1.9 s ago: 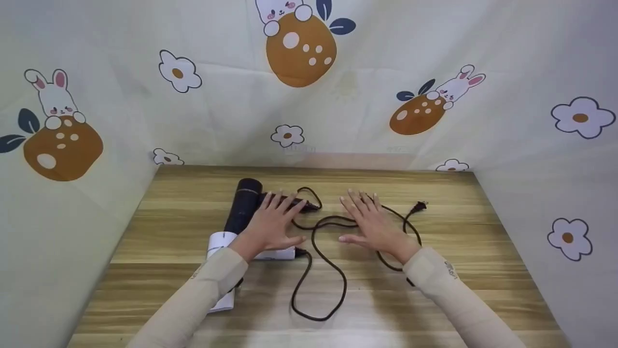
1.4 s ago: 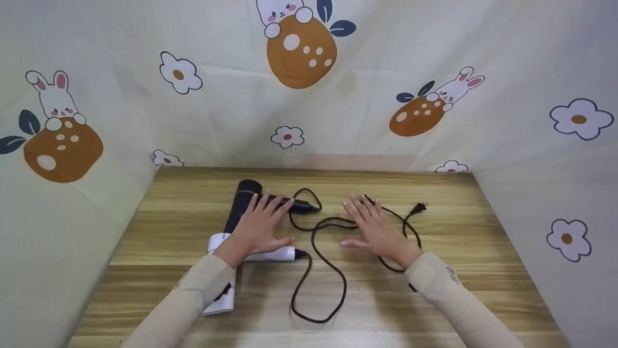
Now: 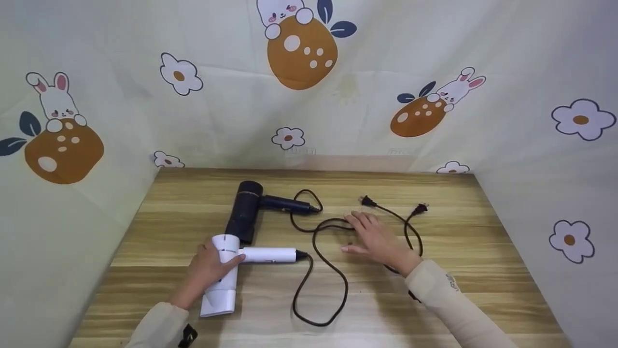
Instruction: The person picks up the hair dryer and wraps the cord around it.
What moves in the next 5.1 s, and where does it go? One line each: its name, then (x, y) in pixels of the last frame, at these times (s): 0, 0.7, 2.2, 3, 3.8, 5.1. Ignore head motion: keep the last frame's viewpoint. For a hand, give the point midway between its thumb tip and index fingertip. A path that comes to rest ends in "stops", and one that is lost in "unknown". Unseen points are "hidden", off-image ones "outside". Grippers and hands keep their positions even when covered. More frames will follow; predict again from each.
white hair dryer with black cord: (227, 261) (226, 260) (268, 216) (289, 216) (281, 217) (289, 221)
left hand: (222, 251) (218, 248) (261, 203) (285, 205) (276, 202) (284, 209)
right hand: (340, 235) (340, 237) (350, 229) (366, 221) (357, 235) (371, 208)

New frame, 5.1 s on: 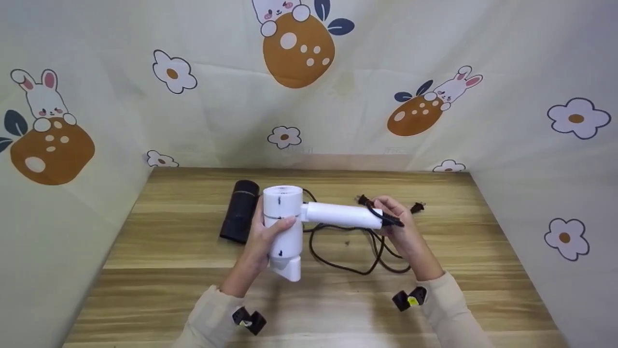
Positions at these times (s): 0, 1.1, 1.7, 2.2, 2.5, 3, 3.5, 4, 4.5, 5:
right hand: (369, 208) (361, 229) (375, 211) (376, 207) (371, 210) (357, 218) (344, 225) (353, 228) (358, 214) (361, 212)

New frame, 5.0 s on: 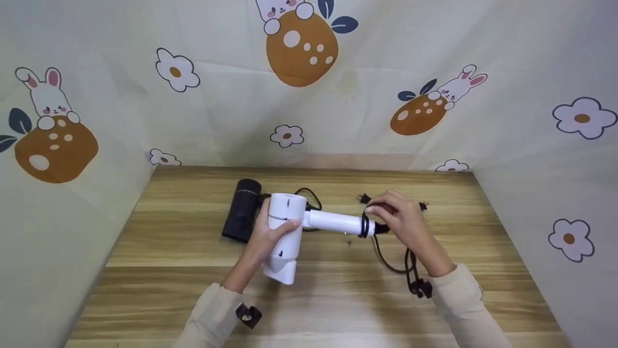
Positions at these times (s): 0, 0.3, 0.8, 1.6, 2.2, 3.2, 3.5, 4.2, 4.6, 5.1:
right hand: (363, 211) (366, 213) (363, 211) (340, 232) (342, 239) (366, 218) (374, 200) (366, 205) (371, 208) (361, 216)

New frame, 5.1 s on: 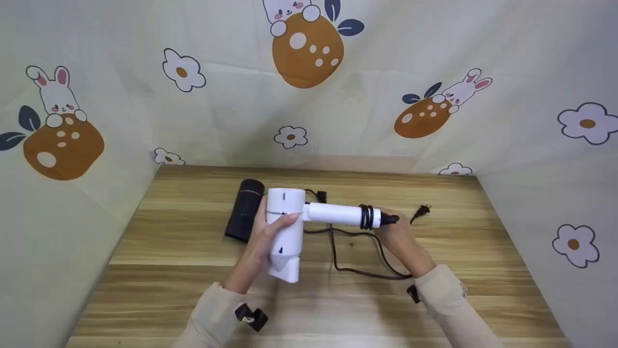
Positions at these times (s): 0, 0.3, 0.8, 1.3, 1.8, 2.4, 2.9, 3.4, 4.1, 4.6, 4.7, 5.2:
left hand: (285, 210) (280, 204) (276, 201) (278, 201) (286, 205) (288, 212) (291, 215) (287, 210) (281, 202) stops
right hand: (364, 218) (346, 227) (347, 233) (358, 234) (364, 223) (362, 210) (360, 213) (352, 220) (346, 236) (360, 234) (362, 235) (355, 228)

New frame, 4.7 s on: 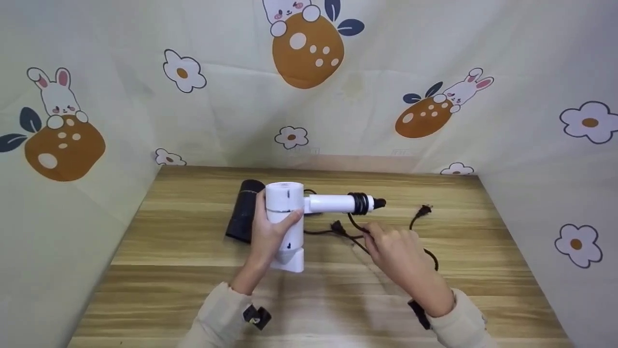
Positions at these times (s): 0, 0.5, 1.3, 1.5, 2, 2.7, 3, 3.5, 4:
white hair dryer with black cord: (289, 215) (286, 218) (300, 234) (300, 234) (301, 227) (285, 215) (289, 217) (296, 227) (299, 231)
left hand: (283, 202) (281, 205) (299, 219) (298, 220) (296, 214) (278, 203) (282, 205) (292, 212) (296, 217)
right hand: (363, 236) (356, 229) (368, 210) (366, 213) (360, 228) (349, 241) (349, 243) (354, 225) (357, 217)

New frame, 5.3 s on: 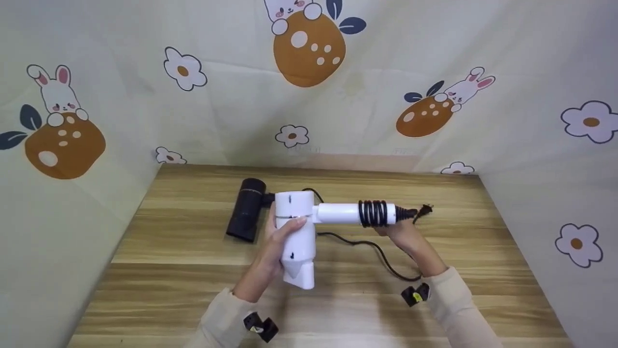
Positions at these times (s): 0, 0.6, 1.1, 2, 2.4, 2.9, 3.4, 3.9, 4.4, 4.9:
left hand: (294, 214) (288, 208) (291, 208) (301, 218) (304, 222) (304, 220) (295, 214) (288, 209) (284, 208) (289, 209)
right hand: (366, 225) (351, 239) (357, 239) (365, 222) (366, 225) (364, 219) (357, 233) (342, 233) (339, 240) (347, 233)

